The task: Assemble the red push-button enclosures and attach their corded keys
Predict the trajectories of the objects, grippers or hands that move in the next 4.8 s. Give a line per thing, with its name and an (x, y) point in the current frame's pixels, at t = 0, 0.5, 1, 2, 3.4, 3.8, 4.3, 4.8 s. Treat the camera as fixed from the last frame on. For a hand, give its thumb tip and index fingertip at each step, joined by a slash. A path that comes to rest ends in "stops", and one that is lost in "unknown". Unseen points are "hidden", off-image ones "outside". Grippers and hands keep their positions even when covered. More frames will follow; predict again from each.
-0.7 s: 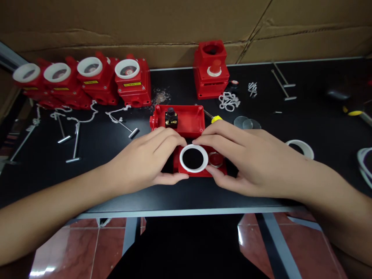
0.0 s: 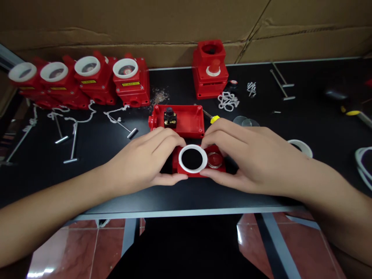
right hand: (200, 167)/(204, 153) (199, 165)/(204, 153) (204, 163)/(202, 151) (207, 156)/(210, 158) (207, 161)/(199, 152) (196, 169)/(205, 155) (203, 166)/(195, 152) (199, 164)/(200, 151)

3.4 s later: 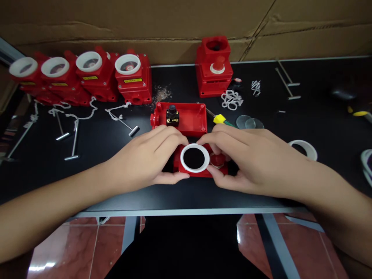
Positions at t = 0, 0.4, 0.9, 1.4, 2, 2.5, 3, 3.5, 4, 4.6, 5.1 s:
left hand: (188, 170)/(186, 149) (189, 170)/(185, 150) (189, 171)/(186, 151) (189, 173)/(185, 148) (190, 175)/(184, 149) (191, 178)/(186, 150) (191, 177)/(187, 151) (191, 174)/(186, 148) (191, 176)/(185, 147) (189, 171)/(186, 150) (190, 175)/(182, 151)
right hand: (210, 160)/(201, 150) (198, 168)/(207, 154) (206, 165)/(197, 151) (201, 163)/(202, 150) (201, 167)/(201, 150) (208, 163)/(195, 152) (208, 165)/(200, 153) (209, 163)/(205, 153) (206, 162)/(204, 154) (207, 167)/(193, 152) (204, 165)/(202, 156)

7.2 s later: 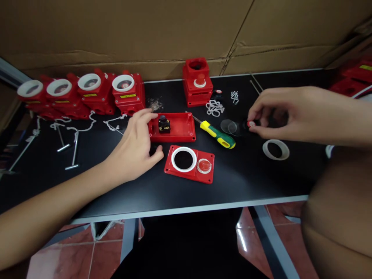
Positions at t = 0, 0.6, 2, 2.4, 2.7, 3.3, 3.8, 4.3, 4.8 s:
red enclosure base with switch: (171, 127) (183, 132) (193, 143) stops
black plate with red push button: (251, 126) (243, 87) (190, 134) stops
clear round disc: (227, 126) (227, 126) (227, 126) (227, 126) (227, 126) (227, 126) (231, 127) (230, 97) (189, 133)
left hand: (156, 145)/(157, 115) (163, 147)/(162, 122) (179, 159)/(179, 137) (176, 157)/(178, 136) (174, 155)/(180, 132) (173, 154)/(181, 132) (171, 154)/(179, 130) (174, 155)/(177, 129) (175, 156)/(178, 129)
right hand: (243, 133)/(250, 125) (248, 82)/(242, 91) (198, 136)/(187, 132) (197, 139)/(188, 137) (199, 138)/(186, 133) (231, 109)/(223, 112) (228, 133)/(224, 123) (224, 116)/(235, 90) (192, 144)/(187, 138)

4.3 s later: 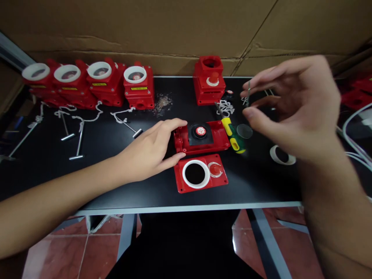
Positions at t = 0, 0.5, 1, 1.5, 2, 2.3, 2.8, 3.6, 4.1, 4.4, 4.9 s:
white plastic ring: (196, 174) (196, 174) (196, 174) (196, 174) (194, 179) (189, 178) (226, 92) (211, 105) (203, 117) (203, 118) (197, 120)
red enclosure cover with lamp: (202, 173) (202, 173) (202, 173) (201, 173) (198, 177) (199, 175) (219, 108) (211, 117) (207, 126) (206, 127) (203, 129)
red enclosure base with switch: (201, 139) (201, 140) (201, 140) (192, 130) (189, 127) (189, 128) (189, 134) (195, 142) (197, 145) stops
black plate with red push button: (200, 133) (201, 133) (200, 133) (190, 123) (186, 119) (186, 120) (185, 129) hidden hidden (196, 126) (194, 126)
clear round disc: (246, 97) (200, 131) (202, 131) (191, 121) (186, 117) (186, 118) (185, 124) hidden hidden hidden (196, 125)
left hand: (181, 152)/(189, 125) (183, 153)/(189, 126) (180, 153)/(187, 126) (170, 145)/(176, 113) (167, 140)/(173, 110) (167, 141)/(174, 113) (168, 142)/(174, 114) (172, 150)/(179, 113) (173, 145)/(182, 105) (176, 149)/(183, 104) (173, 149)/(182, 108)
right hand: (238, 116)/(253, 90) (203, 141)/(198, 136) (205, 141)/(197, 128) (219, 182)/(213, 168) (216, 187)/(196, 163) (217, 180)/(198, 165) (225, 131)/(226, 99) (224, 135)/(215, 110) (218, 144)/(211, 115) (219, 144)/(211, 117) (217, 142)/(203, 115)

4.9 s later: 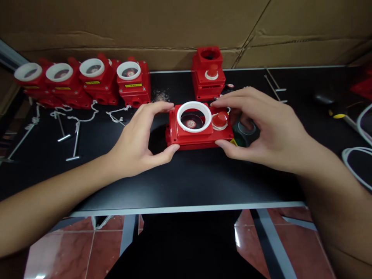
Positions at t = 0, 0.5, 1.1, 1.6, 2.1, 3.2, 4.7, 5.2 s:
white plastic ring: (194, 117) (194, 121) (193, 122) (193, 123) (193, 123) (192, 127) (185, 123) (184, 122)
red enclosure cover with lamp: (201, 126) (199, 129) (199, 129) (199, 130) (199, 131) (197, 134) (190, 129) (190, 129)
black plate with red push button: (191, 124) (191, 124) (191, 124) (192, 125) (192, 125) (190, 129) (183, 125) (183, 125)
clear round disc: (192, 122) (192, 123) (192, 124) (193, 125) (193, 125) (191, 128) (184, 125) (183, 124)
left hand: (170, 148)/(177, 105) (173, 149)/(181, 112) (174, 149)/(182, 114) (169, 148)/(191, 128) (170, 146)/(191, 128) (172, 149)/(188, 129) (171, 151)/(171, 106) (172, 149)/(172, 108)
right hand: (215, 140)/(199, 112) (217, 141)/(202, 118) (214, 145)/(203, 124) (215, 144)/(202, 126) (215, 144)/(203, 131) (215, 143)/(205, 133) (272, 103)/(268, 105) (257, 96)/(249, 96)

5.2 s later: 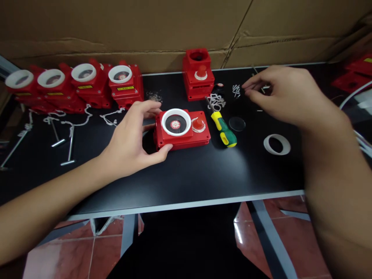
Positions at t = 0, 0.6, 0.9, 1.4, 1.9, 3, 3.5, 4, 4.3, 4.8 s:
green and yellow screwdriver: (221, 126) (221, 126) (221, 126) (221, 126) (221, 126) (221, 126) (219, 128) (295, 82) (269, 94) (264, 93)
small silver screw: hidden hidden (239, 102) (240, 103) (217, 126) (209, 135) stops
right hand: (245, 94)/(239, 95) (237, 100)/(234, 102) (242, 103)/(234, 105) (242, 103)/(239, 107) (218, 125)/(220, 130) (232, 116)/(224, 120) (225, 122)/(209, 130) (293, 91)/(268, 74) (253, 103)/(255, 94) (242, 105)/(242, 92)

